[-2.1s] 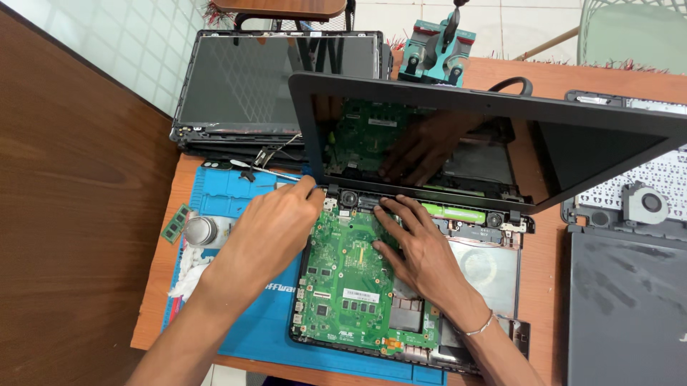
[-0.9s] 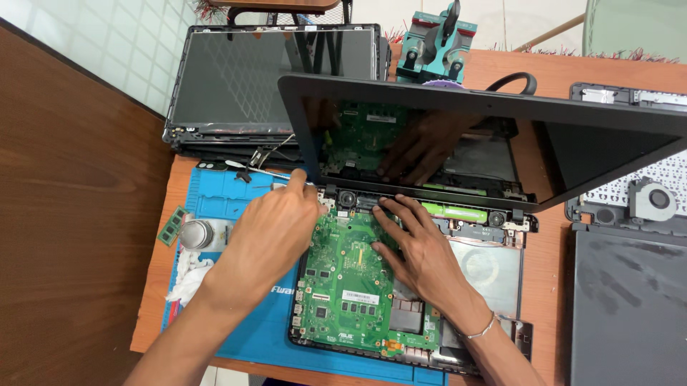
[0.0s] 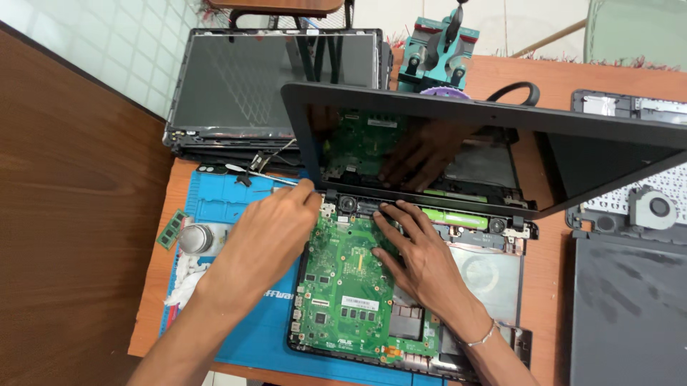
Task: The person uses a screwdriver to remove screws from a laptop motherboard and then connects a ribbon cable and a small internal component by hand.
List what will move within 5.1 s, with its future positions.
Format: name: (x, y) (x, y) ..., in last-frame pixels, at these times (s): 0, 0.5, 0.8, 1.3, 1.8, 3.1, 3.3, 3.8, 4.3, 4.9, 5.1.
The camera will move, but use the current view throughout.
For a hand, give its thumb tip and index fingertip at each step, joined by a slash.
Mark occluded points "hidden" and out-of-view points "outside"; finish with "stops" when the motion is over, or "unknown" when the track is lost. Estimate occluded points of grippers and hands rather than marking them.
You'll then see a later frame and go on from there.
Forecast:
green-handled screwdriver: hidden hidden hidden hidden hidden hidden hidden (274, 245) (262, 285) (267, 284) (267, 287)
thin black antenna wire: (474, 249) (474, 249) (474, 249) (474, 249) (474, 249) (474, 249) (474, 249) hidden hidden (422, 249) (428, 249)
left hand: (297, 216)/(302, 209) (292, 215)/(301, 204) (295, 213)/(300, 198) (294, 213)/(297, 207) (287, 203)/(293, 193) (294, 205)/(297, 201) (294, 207)/(299, 197) (265, 259)/(255, 261) (263, 293)/(256, 300) (271, 295)/(258, 299) (272, 296)/(259, 297)
right hand: (376, 253)/(378, 215) (375, 254)/(377, 216) (375, 253)/(378, 215) (375, 254)/(378, 216) (376, 254)/(379, 216) (376, 254)/(378, 217) (375, 256)/(377, 218) (400, 270)/(401, 226) (408, 261)/(413, 245) (419, 259)/(421, 253) (427, 258)/(430, 249)

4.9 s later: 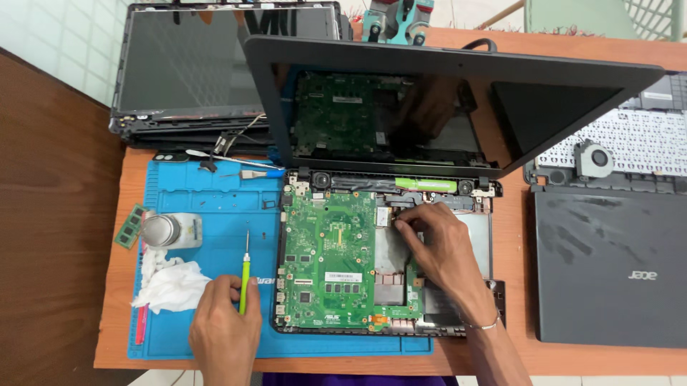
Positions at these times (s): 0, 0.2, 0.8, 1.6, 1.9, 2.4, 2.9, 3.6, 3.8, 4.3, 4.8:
thin black antenna wire: (399, 217) (405, 216) (423, 216) (433, 214) (444, 217) (463, 216) (470, 214) stops
left hand: (252, 283)/(239, 289) (253, 284)/(239, 287) (354, 249)/(350, 234) (391, 231)/(385, 226) (407, 231)/(403, 219) (427, 233)/(443, 217) (438, 227)/(452, 215) stops
right hand: (397, 226)/(398, 221) (404, 225)/(406, 216) (426, 233)/(425, 215) (455, 241)/(450, 228) (468, 247)/(465, 225) (476, 246)/(480, 218) (479, 241)/(479, 212) (482, 241)/(478, 212) (484, 241)/(478, 211) (478, 247)/(466, 216) (482, 243)/(479, 212)

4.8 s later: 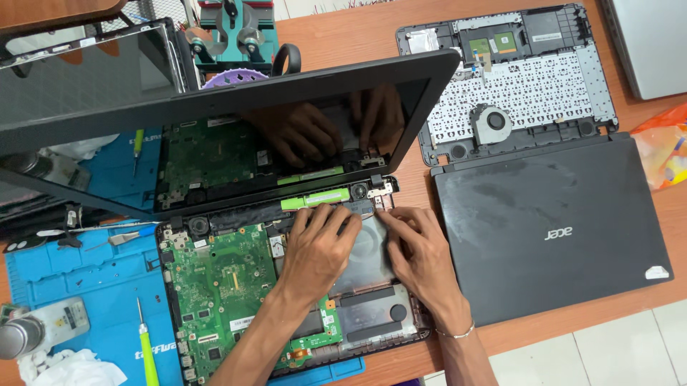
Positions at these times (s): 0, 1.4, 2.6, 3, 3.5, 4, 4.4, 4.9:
thin black antenna wire: (367, 217) (362, 215) (351, 220) (353, 220) (347, 220) (326, 227) (323, 228) (315, 231)
left hand: (341, 237)/(353, 218) (341, 236)/(350, 217) (323, 237)/(335, 223) (329, 231)/(342, 214) (313, 241)/(343, 209) (299, 245)/(312, 228) (310, 242)/(311, 229) (292, 253)/(299, 236)
right hand: (392, 241)/(381, 211) (388, 246)/(368, 217) (386, 256)/(357, 221) (384, 256)/(355, 222) (379, 258)/(348, 220) (372, 255)/(338, 225) (371, 255)/(334, 227) (365, 256)/(327, 228)

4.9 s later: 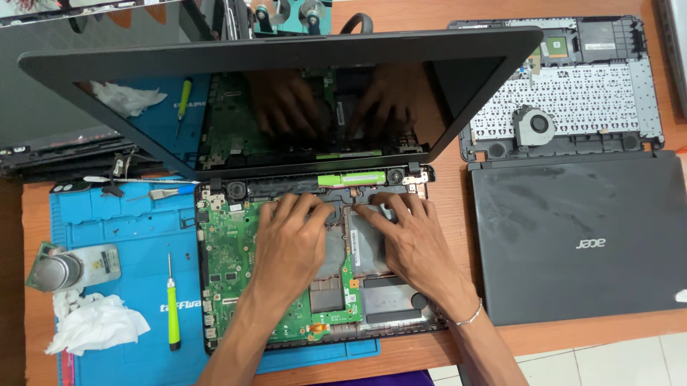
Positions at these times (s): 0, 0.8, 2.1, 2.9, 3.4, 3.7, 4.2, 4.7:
thin black antenna wire: (346, 207) (344, 211) (342, 214) (345, 213) (347, 216) stops
left hand: (321, 225)/(330, 209) (308, 243)/(326, 223) (329, 227)/(332, 218) (329, 241)/(337, 220) (330, 245)/(338, 226) (335, 238)/(341, 220) (330, 242)/(338, 226) (329, 246)/(338, 226)

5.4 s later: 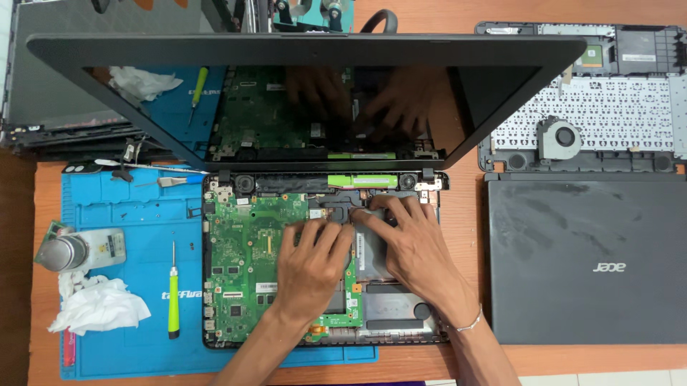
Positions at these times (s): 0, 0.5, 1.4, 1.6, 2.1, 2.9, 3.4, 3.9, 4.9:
left hand: (340, 244)/(347, 228) (322, 247)/(334, 227) (330, 242)/(338, 225) (326, 245)/(335, 227) (327, 250)/(336, 227) (328, 239)/(337, 220) (327, 246)/(336, 229) (330, 240)/(338, 230) (318, 242)/(330, 224)
right hand: (392, 242)/(356, 211) (389, 243)/(357, 214) (385, 251)/(353, 227) (383, 251)/(351, 225) (381, 250)/(354, 229) (384, 259)/(352, 225) (386, 255)/(350, 224) (388, 256)/(354, 231) (382, 253)/(347, 230)

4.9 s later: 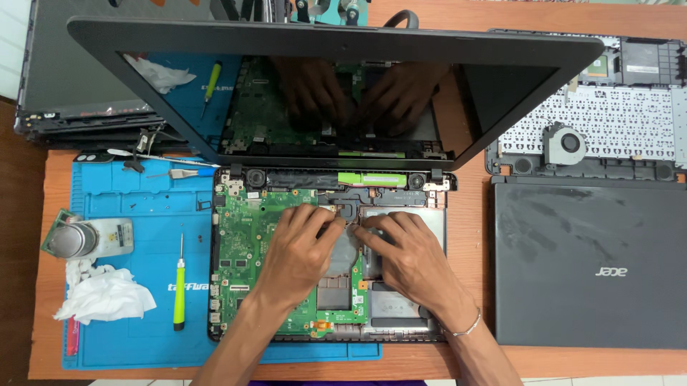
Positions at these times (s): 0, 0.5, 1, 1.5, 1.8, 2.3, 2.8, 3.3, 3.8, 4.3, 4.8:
thin black antenna wire: (351, 224) (338, 223) (340, 221) (343, 219) (344, 215) (341, 215) (340, 214) (338, 212) stops
left hand: (327, 240)/(339, 223) (320, 235)/(326, 221) (310, 227)/(328, 214) (314, 222)/(338, 209) (317, 218)/(337, 207) (322, 218)/(332, 204) (325, 225)/(335, 212) (307, 230)/(329, 206) (316, 224)/(324, 205) (308, 230)/(325, 211) (308, 228)/(325, 208)
right hand: (389, 254)/(356, 229) (385, 253)/(343, 223) (383, 253)/(348, 228) (374, 248)/(350, 220) (361, 232)/(350, 214) (362, 243)/(341, 223) (368, 249)/(342, 226) (369, 241)/(338, 213) (371, 247)/(339, 212) (370, 244)/(339, 214) (371, 238)/(343, 208)

